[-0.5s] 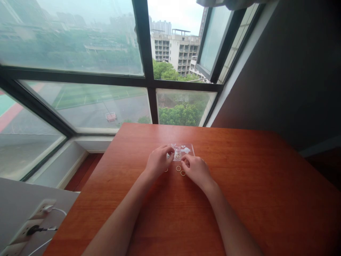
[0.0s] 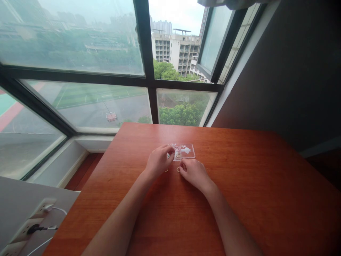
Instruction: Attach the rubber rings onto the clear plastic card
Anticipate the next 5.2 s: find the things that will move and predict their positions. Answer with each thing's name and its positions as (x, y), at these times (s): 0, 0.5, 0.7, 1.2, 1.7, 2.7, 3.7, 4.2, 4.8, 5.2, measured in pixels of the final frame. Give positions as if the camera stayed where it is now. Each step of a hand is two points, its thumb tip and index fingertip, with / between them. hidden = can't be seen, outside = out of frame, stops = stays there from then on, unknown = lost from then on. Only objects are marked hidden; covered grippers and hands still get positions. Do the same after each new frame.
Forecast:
yellow rubber ring: (179, 169) (180, 168) (181, 169) (181, 158) (181, 157) hidden hidden hidden hidden hidden
yellow rubber ring: (184, 174) (184, 174) (184, 174) (184, 174) (184, 174) (182, 158) hidden hidden hidden hidden
yellow rubber ring: (166, 169) (166, 169) (166, 169) (166, 169) (166, 169) (166, 169) (166, 169) (180, 167) (180, 156) (182, 157)
left hand: (172, 154)/(174, 156) (174, 157)/(177, 157) (174, 157)/(177, 157) (179, 158)/(180, 160) (175, 155)/(176, 156) (178, 158)/(180, 159) (169, 150)/(170, 151) (171, 154)/(173, 156) (179, 156)/(180, 158) (176, 157)/(177, 158)
right hand: (182, 168)/(182, 168) (182, 167)/(183, 168) (183, 167)/(183, 169) (185, 158)/(184, 158) (186, 159)/(185, 159) (186, 159)/(186, 159) (173, 171)/(171, 171) (182, 168)/(183, 170) (182, 159)/(181, 160) (185, 159)/(184, 159)

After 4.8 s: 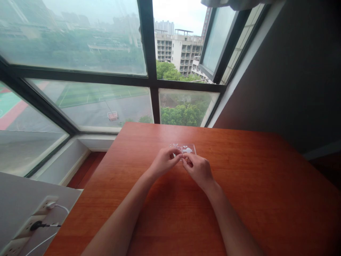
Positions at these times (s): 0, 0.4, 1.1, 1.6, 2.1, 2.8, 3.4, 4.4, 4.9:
clear plastic hinged case: (182, 150) (182, 150) (181, 152) (180, 153) (179, 154) (179, 153) (179, 153) (180, 153) (216, 147)
left hand: (181, 156)/(181, 158) (177, 157)/(179, 158) (174, 161)/(171, 147) (177, 163)/(174, 151) (178, 162)/(175, 150) (178, 162)/(175, 149) (180, 163)/(176, 149) (178, 162)/(177, 148) (174, 155)/(174, 150)
right hand: (184, 159)/(183, 160) (187, 160)/(186, 159) (192, 157)/(195, 151) (188, 156)/(189, 148) (182, 161)/(181, 150) (181, 161)/(177, 153) (182, 161)/(180, 153) (178, 165)/(179, 152) (213, 151)/(219, 141)

